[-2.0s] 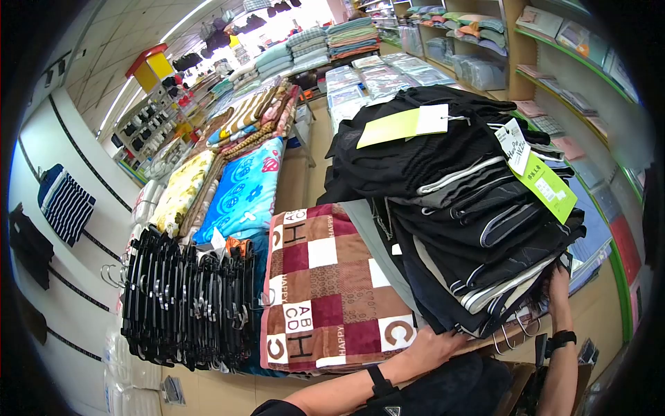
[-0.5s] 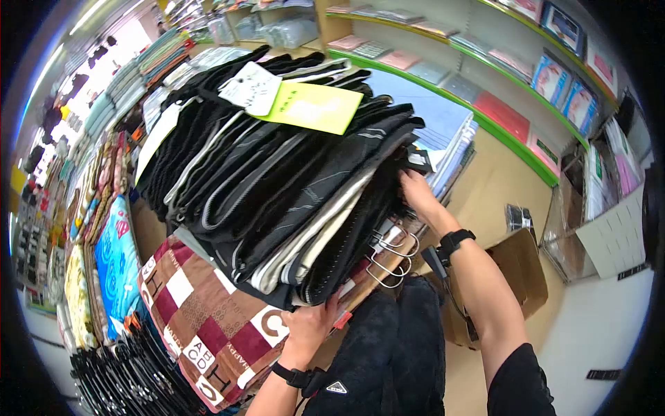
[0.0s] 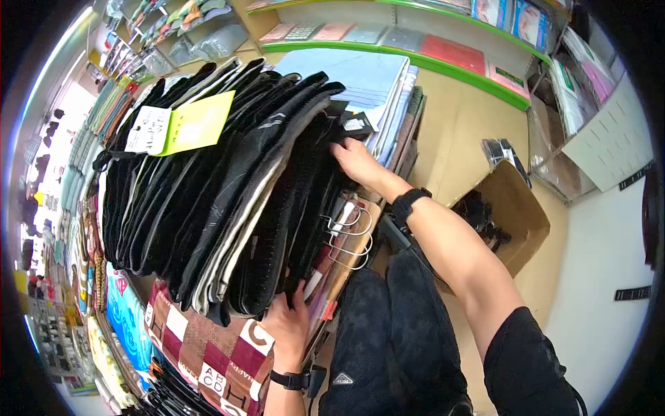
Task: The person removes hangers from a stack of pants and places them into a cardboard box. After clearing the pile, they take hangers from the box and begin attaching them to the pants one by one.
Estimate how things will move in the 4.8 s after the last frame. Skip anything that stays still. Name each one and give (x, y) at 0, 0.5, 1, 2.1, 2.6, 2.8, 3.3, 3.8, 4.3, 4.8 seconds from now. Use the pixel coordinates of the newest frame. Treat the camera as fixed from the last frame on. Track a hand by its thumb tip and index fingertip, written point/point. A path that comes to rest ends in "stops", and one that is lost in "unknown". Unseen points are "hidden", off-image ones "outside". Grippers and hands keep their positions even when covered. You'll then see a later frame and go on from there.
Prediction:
black clip hanger: (324, 224) (321, 219) (342, 238) (477, 235) hidden hidden hidden hidden hidden hidden
left hand: (298, 286)/(284, 272) (296, 285)/(283, 273) (318, 301)/(302, 286) (308, 301)/(311, 279) (301, 308)/(307, 291) (301, 311)/(307, 293) (308, 320)/(296, 304) (299, 320)/(291, 307) (281, 313)/(280, 295) (288, 302)/(285, 289)
right hand: (331, 145)/(338, 155) (331, 145)/(340, 152) (373, 156)/(376, 169) (497, 273)/(489, 275) (489, 266)/(481, 267) (478, 277)/(478, 280) (471, 282)/(476, 294) stops

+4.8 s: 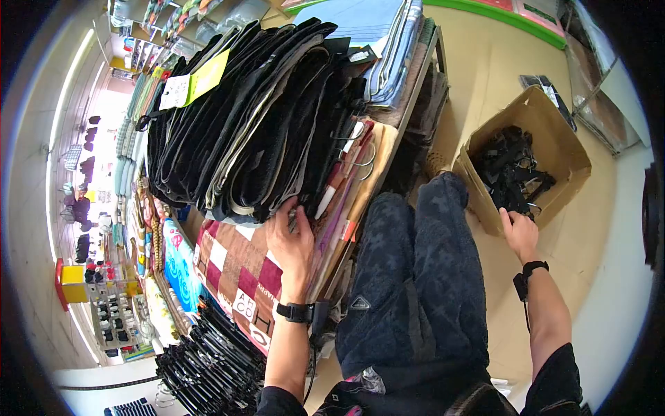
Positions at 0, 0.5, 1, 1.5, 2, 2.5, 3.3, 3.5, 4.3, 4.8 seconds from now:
left hand: (297, 212)/(294, 199) (309, 208)/(301, 191) (300, 208)/(304, 189) (296, 208)/(302, 191) (280, 194)/(285, 187) (273, 193)/(281, 185) (303, 193)/(298, 178) (303, 191)/(296, 177) (299, 190)/(292, 175) (300, 201)/(299, 183)
right hand: (504, 210)/(510, 223) (504, 209)/(511, 220) (503, 210)/(510, 222) (506, 210)/(512, 224) (505, 210)/(510, 221) (504, 210)/(510, 221) (505, 210)/(511, 223) (505, 211)/(511, 222) (503, 205)/(508, 215) (364, 87)/(367, 87)

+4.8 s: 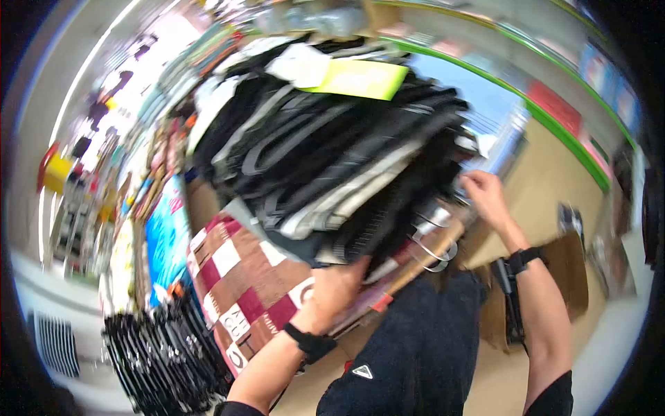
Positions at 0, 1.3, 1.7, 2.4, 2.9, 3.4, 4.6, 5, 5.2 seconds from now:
black clip hanger: (412, 224) (428, 229) (424, 228) (425, 227) (421, 222) (419, 222) (501, 306) (524, 304) hidden
left hand: (362, 263)/(371, 246) (364, 271)/(366, 243) (361, 269)/(367, 252) (361, 268)/(363, 256) (357, 271)/(362, 253) (358, 270)/(360, 253) (377, 283)/(370, 258) (372, 286)/(372, 268) (370, 286)/(375, 271)
right hand: (465, 180)/(464, 179) (457, 144)/(452, 159) (453, 146)/(450, 156) (457, 148)/(452, 158) (465, 153)/(466, 166) (469, 160)/(475, 179) (558, 301)/(547, 307) (534, 330)/(522, 330) (519, 324)/(515, 331)

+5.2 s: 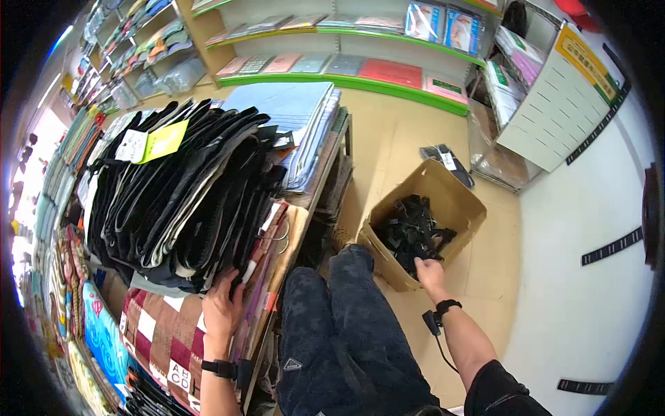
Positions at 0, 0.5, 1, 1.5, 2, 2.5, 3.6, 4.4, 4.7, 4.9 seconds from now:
left hand: (240, 286)/(236, 273) (225, 276)/(223, 265) (242, 282)/(225, 265) (232, 276)/(217, 263) (238, 281)/(225, 269) stops
right hand: (415, 258)/(418, 266) (407, 284)/(415, 279) stops

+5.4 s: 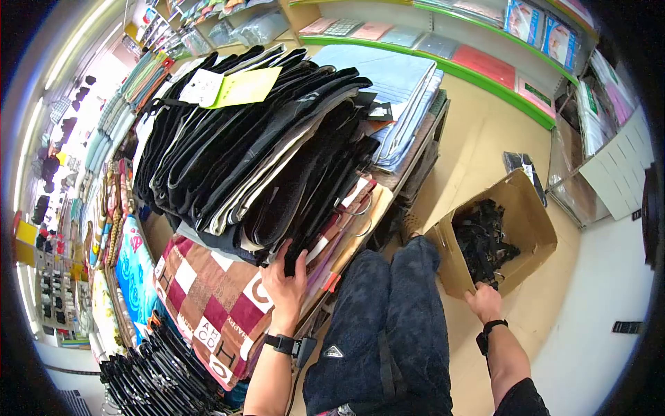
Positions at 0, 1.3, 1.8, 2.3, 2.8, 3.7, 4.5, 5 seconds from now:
black clip hanger: (328, 206) (328, 206) (334, 207) (364, 208) (367, 206) (365, 203) (356, 215) (444, 232)
left hand: (301, 254)/(287, 240) (301, 254)/(287, 241) (304, 257)/(290, 248) (303, 259)/(294, 259) (302, 262)/(295, 264) (304, 261)/(296, 260) (314, 269)/(292, 250) (316, 259)/(303, 247)
right hand: (468, 293)/(477, 290) (468, 293)/(477, 293) (441, 206)/(445, 215) (367, 132)/(370, 143) (367, 137)/(364, 143) (370, 135)/(365, 143) (391, 149)/(394, 163) (487, 223)/(478, 232)

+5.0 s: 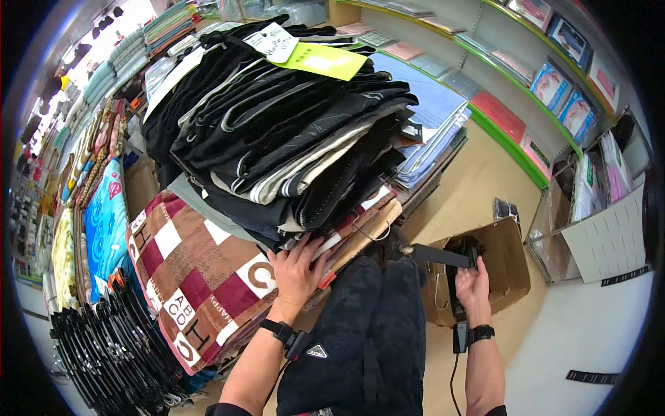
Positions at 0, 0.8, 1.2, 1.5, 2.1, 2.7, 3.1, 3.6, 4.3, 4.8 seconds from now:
black clip hanger: (439, 256) (471, 264) (471, 264) (471, 264) hidden hidden hidden hidden hidden hidden
left hand: (327, 254)/(318, 238) (312, 250)/(319, 237) (291, 263)/(297, 254) (298, 269)/(303, 250) (302, 261)/(313, 240) (303, 252)/(301, 234) (302, 252)/(301, 235) (304, 252)/(303, 237) (301, 256)/(300, 240) (302, 255)/(301, 246)
right hand: (480, 256)/(471, 262) (446, 291)/(443, 299) (443, 303)/(447, 305) stops

